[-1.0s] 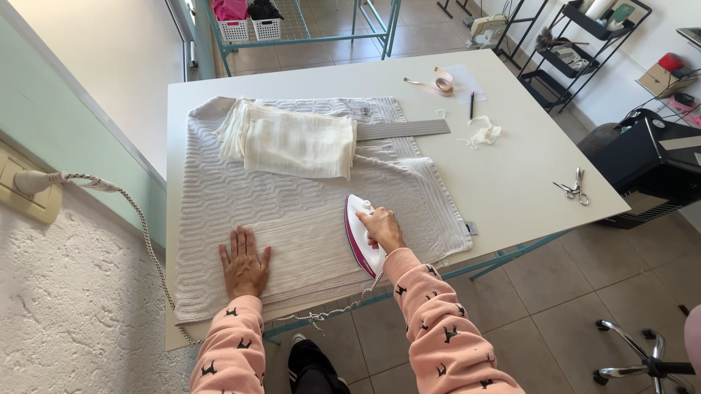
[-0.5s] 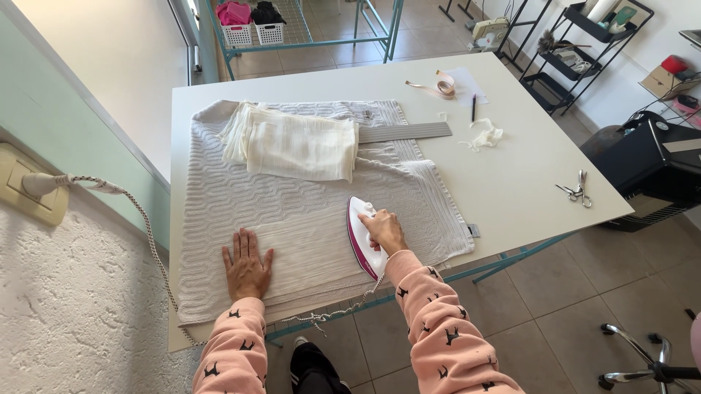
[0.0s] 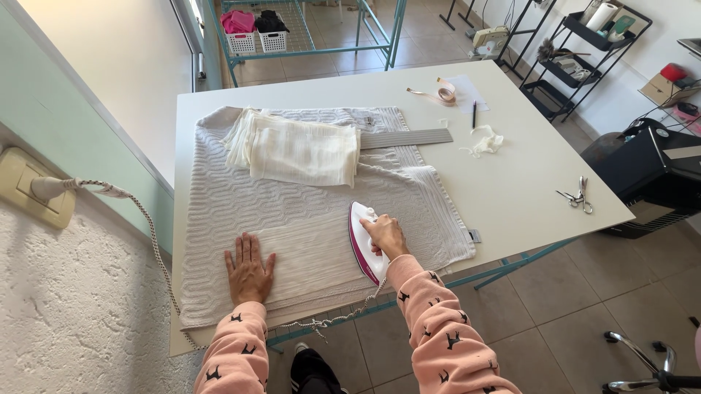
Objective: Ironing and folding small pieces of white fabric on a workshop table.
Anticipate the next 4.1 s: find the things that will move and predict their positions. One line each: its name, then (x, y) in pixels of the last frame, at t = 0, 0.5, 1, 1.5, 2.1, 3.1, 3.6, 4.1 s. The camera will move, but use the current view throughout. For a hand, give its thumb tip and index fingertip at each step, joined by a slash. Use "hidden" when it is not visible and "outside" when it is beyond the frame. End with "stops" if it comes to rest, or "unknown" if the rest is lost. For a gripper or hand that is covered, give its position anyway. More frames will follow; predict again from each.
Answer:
white and magenta iron: (368, 243) (368, 243) (368, 242) (369, 241) (420, 232) (406, 216) stops
rectangular piece of white fabric: (311, 256) (311, 256) (311, 256) (311, 256) (311, 254) (301, 245) (297, 143) (288, 128)
left hand: (275, 254)/(254, 236) (275, 254)/(253, 236) (275, 253)/(254, 235) (274, 250)/(253, 232) (249, 249)/(241, 235) (241, 214)/(239, 219) (254, 116)/(247, 114) (298, 139)/(276, 111)
right hand: (362, 222)/(372, 239) (362, 222)/(373, 238) (362, 221)/(373, 236) (364, 221)/(376, 237) (411, 213)/(438, 208) (349, 204)/(355, 199) (349, 123)/(358, 116) (288, 119)/(276, 96)

